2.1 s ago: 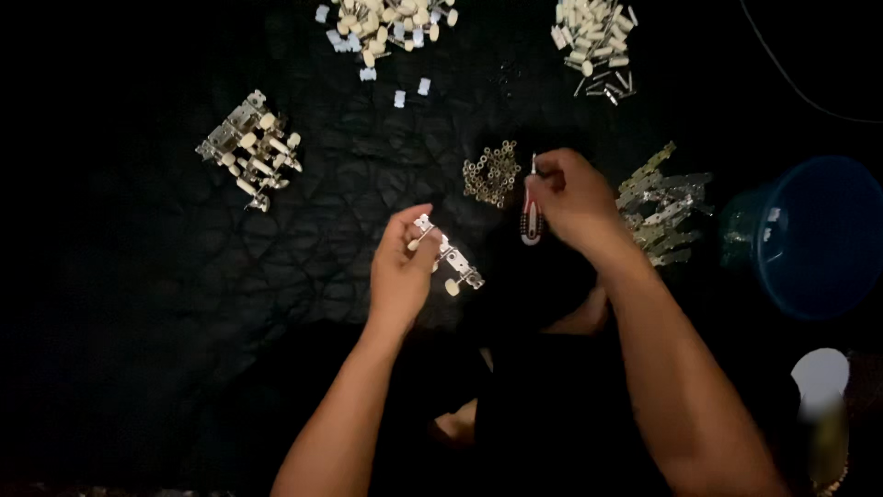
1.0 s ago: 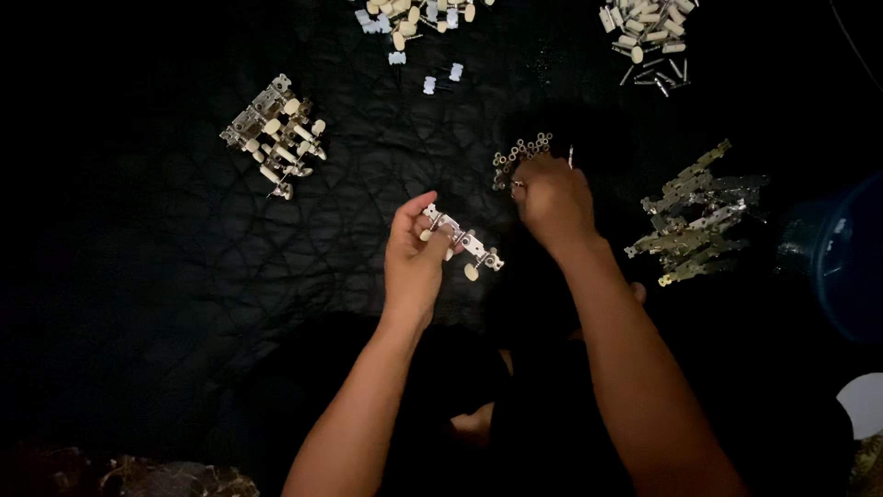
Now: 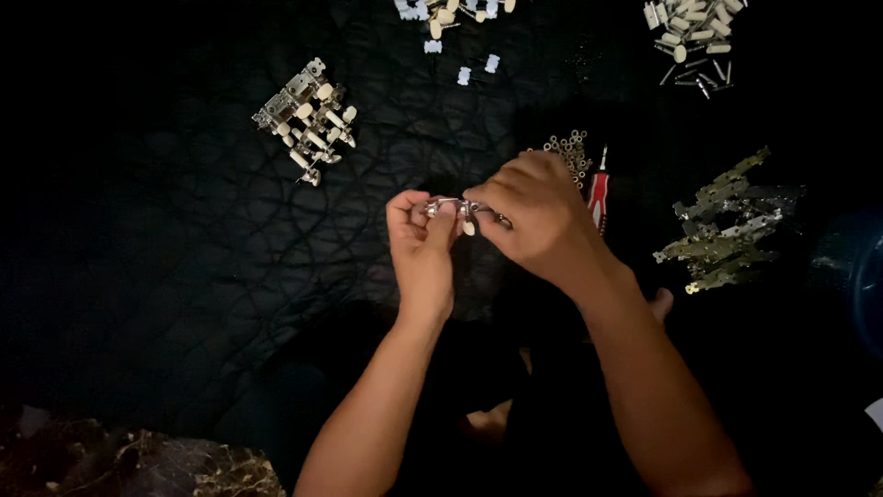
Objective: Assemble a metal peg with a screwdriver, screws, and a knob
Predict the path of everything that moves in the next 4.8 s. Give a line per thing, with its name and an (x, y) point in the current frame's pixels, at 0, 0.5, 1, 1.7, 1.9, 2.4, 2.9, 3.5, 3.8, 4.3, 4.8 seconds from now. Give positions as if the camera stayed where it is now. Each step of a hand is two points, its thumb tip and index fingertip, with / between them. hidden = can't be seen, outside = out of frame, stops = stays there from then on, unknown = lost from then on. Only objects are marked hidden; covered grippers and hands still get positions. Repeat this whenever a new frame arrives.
metal tuner plate assembly: (466, 208) (478, 207) (473, 215) (505, 208) (464, 160) (438, 160) (438, 156) (478, 182) (485, 186) stops
tuning key with cream knob: hidden hidden hidden (492, 237) (478, 205) (465, 204) (464, 205) (480, 213) stops
left hand: (446, 207)/(425, 199) (457, 216)/(451, 201) (449, 220)/(449, 215) (475, 238)/(494, 238) (461, 210)/(471, 211) (449, 207)/(459, 204) (447, 208)/(460, 206) (462, 216)/(469, 210) (461, 220)/(466, 214) stops
right hand: (476, 212)/(469, 196) (491, 206)/(486, 197) (487, 207)/(486, 211) (524, 206)/(498, 192) (518, 185)/(524, 176) (464, 207)/(454, 194) (464, 207)/(450, 200) (487, 216)/(495, 204) (478, 214)/(492, 207) (480, 219)/(496, 220) (478, 218)/(494, 222)

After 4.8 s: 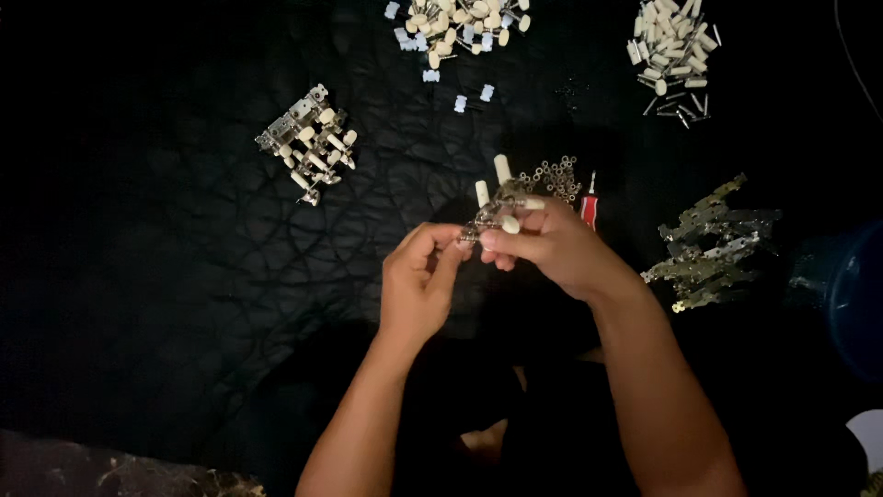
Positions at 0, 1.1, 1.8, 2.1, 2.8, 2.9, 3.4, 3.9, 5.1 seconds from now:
metal tuner plate assembly: (491, 210) (485, 206) (498, 219) (495, 218) (475, 178) (475, 179) (481, 185) (492, 198) (478, 179)
left hand: (460, 240)/(468, 238) (461, 245)/(468, 246) (459, 246)/(468, 241) (461, 248)/(472, 243) (460, 231)/(470, 224) (461, 230)/(469, 223) (462, 232)/(467, 222) (468, 240)/(476, 229) (464, 231)/(472, 217)
right hand: (480, 238)/(495, 243) (476, 243)/(489, 241) (477, 249)/(485, 259) (475, 249)/(478, 251) (487, 230)/(486, 217) (484, 227)/(483, 222) (483, 229)/(486, 221) (485, 235)/(493, 230) (481, 225)/(487, 213)

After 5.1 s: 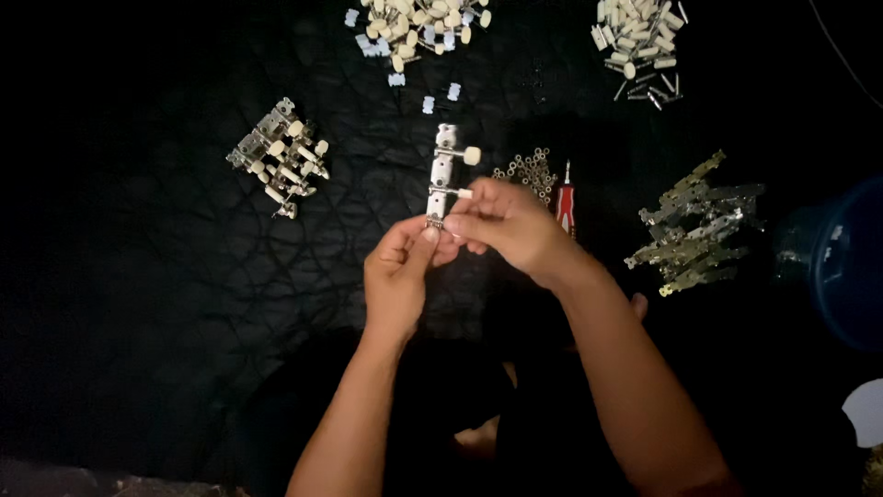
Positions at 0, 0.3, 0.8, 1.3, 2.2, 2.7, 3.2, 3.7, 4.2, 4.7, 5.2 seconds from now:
metal tuner plate assembly: (440, 179) (427, 174) (427, 168) (431, 177) (374, 169) (376, 175) (351, 234) (392, 317) (422, 393) (383, 228) (357, 188)
tuning key with cream knob: (451, 228) (443, 215) (440, 212) (444, 221) (466, 219) (461, 222) (458, 224) (458, 224) (458, 224) (458, 224) (467, 235)
left hand: (431, 232)/(439, 218) (423, 226)/(431, 218) (418, 221)/(425, 208) (426, 228)/(427, 215) (393, 217)/(393, 208) (390, 221)/(388, 212) (371, 278)/(367, 269) (409, 366)/(405, 348) (439, 440)/(430, 413) (400, 270)/(400, 262) (379, 241)/(379, 233)
right hand: (445, 226)/(452, 213) (445, 222)/(449, 209) (441, 208)/(451, 197) (440, 218)/(448, 211) (468, 223)/(468, 214) (469, 231)/(470, 209) (689, 319)/(686, 272) (595, 329)/(597, 295) (605, 369)/(603, 329) (578, 352)/(569, 316) (473, 228)/(484, 211)

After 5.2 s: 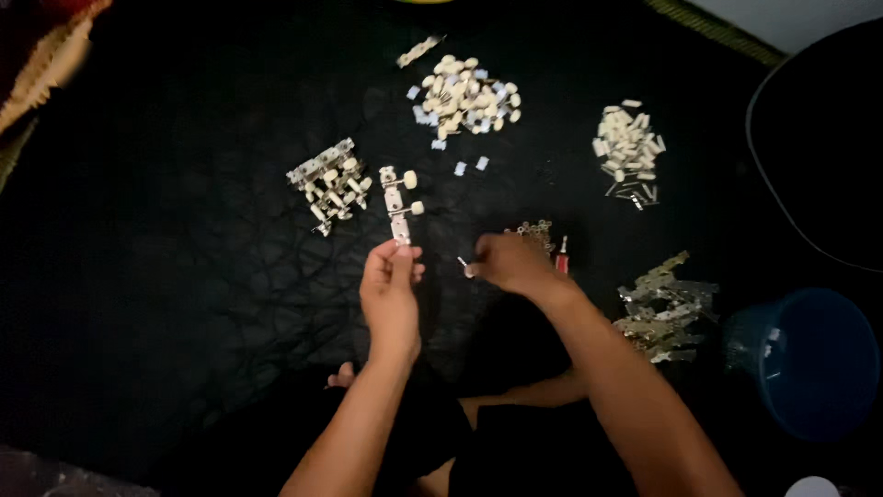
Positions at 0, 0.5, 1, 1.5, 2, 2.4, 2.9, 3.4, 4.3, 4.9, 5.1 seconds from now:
metal tuner plate assembly: (395, 207) (386, 197) (397, 197) (490, 252) (519, 281) (521, 279) (518, 273) (519, 279) (456, 219) (433, 206) (437, 205)
tuning key with cream knob: (468, 268) (444, 161) stops
tuning key with cream knob: hidden hidden (507, 124) (516, 300) (500, 296) (501, 299) (495, 299) (495, 300) (459, 259) (443, 246) (446, 246)
left hand: (402, 251)/(402, 246) (396, 241)/(399, 236) (400, 236)/(405, 229) (457, 266)/(462, 256) (480, 279)/(488, 274) (482, 280)/(489, 274) (479, 277)/(488, 270) (476, 280)/(488, 271) (442, 263)/(447, 252) (423, 251)/(427, 238) (427, 249)/(432, 239)
right hand: (473, 263)/(483, 254) (475, 160)/(476, 161) (511, 128)/(510, 121) (522, 303)/(521, 284) (509, 296)/(504, 301) (505, 293)/(503, 289) (498, 291)/(497, 292) (493, 293)/(498, 290) (557, 261)/(557, 253) (519, 240)/(520, 235) (523, 245)/(524, 240)

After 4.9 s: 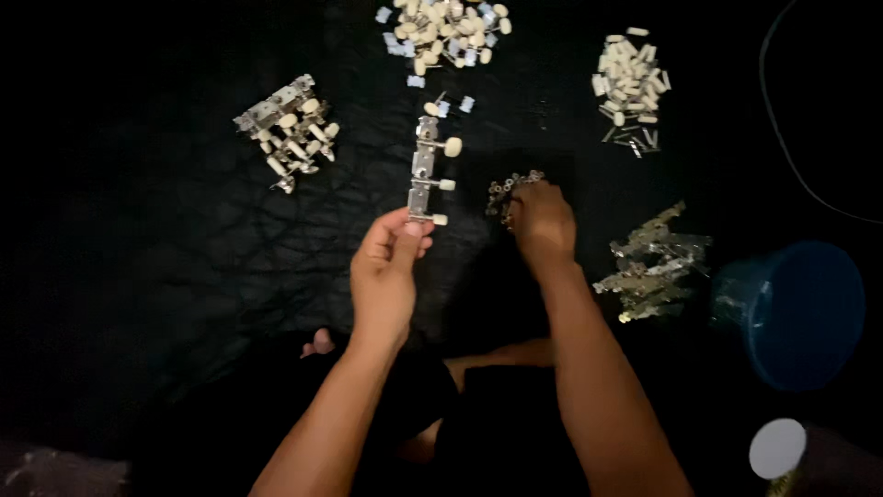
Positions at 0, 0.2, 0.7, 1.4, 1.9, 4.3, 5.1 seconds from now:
metal tuner plate assembly: (422, 171) (427, 170) (383, 164) (366, 161) (377, 165) (360, 160) (383, 167)
tuning key with cream knob: (435, 220) (438, 220) (405, 210) (392, 205) (397, 208) (378, 207) (397, 213)
left hand: (411, 227)/(415, 210) (416, 224)/(422, 211) (387, 219)/(392, 205) (369, 218)/(373, 203) (375, 219)/(378, 205) (364, 213)/(362, 207) (378, 218)/(382, 209)
right hand: (516, 197)/(517, 192) (519, 202)/(521, 197) (511, 194)/(515, 186) (540, 94)/(528, 67) (538, 153)/(542, 137) unknown

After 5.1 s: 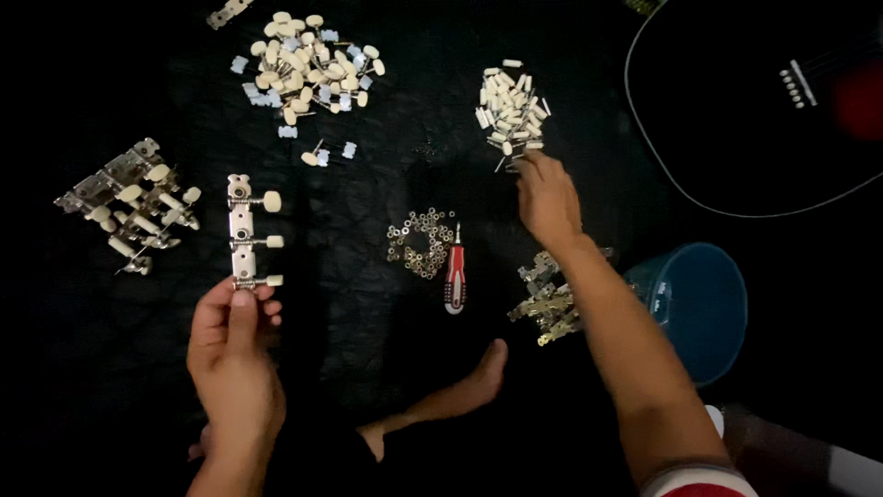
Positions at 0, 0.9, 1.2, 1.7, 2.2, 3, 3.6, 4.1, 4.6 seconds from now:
metal tuner plate assembly: (241, 232) (253, 226) (262, 228) (263, 228) (282, 253) (282, 250) (281, 249) (286, 249) (336, 258)
tuning key with cream knob: (268, 280) (288, 270) (294, 275) (288, 281) (297, 311) (299, 305) (299, 305) (303, 304) (337, 316)
white-sleeved string post: hidden hidden hidden hidden hidden hidden (523, 137) (517, 129) (452, 205)
left hand: (243, 291)/(248, 279) (266, 287)/(267, 269) (268, 286)/(270, 268) (266, 289)/(276, 271) (297, 304)/(304, 286) (288, 293)/(299, 286) (287, 294)/(305, 283) (291, 291)/(308, 280) (307, 309)/(319, 287)
right hand: (521, 183)/(520, 165) (495, 192)/(491, 179) (487, 201)/(490, 191) (499, 205)/(503, 197) (498, 198)/(500, 195) (510, 143)/(496, 124) (524, 131)/(525, 128) (522, 123)/(527, 117) (468, 209)/(467, 188)

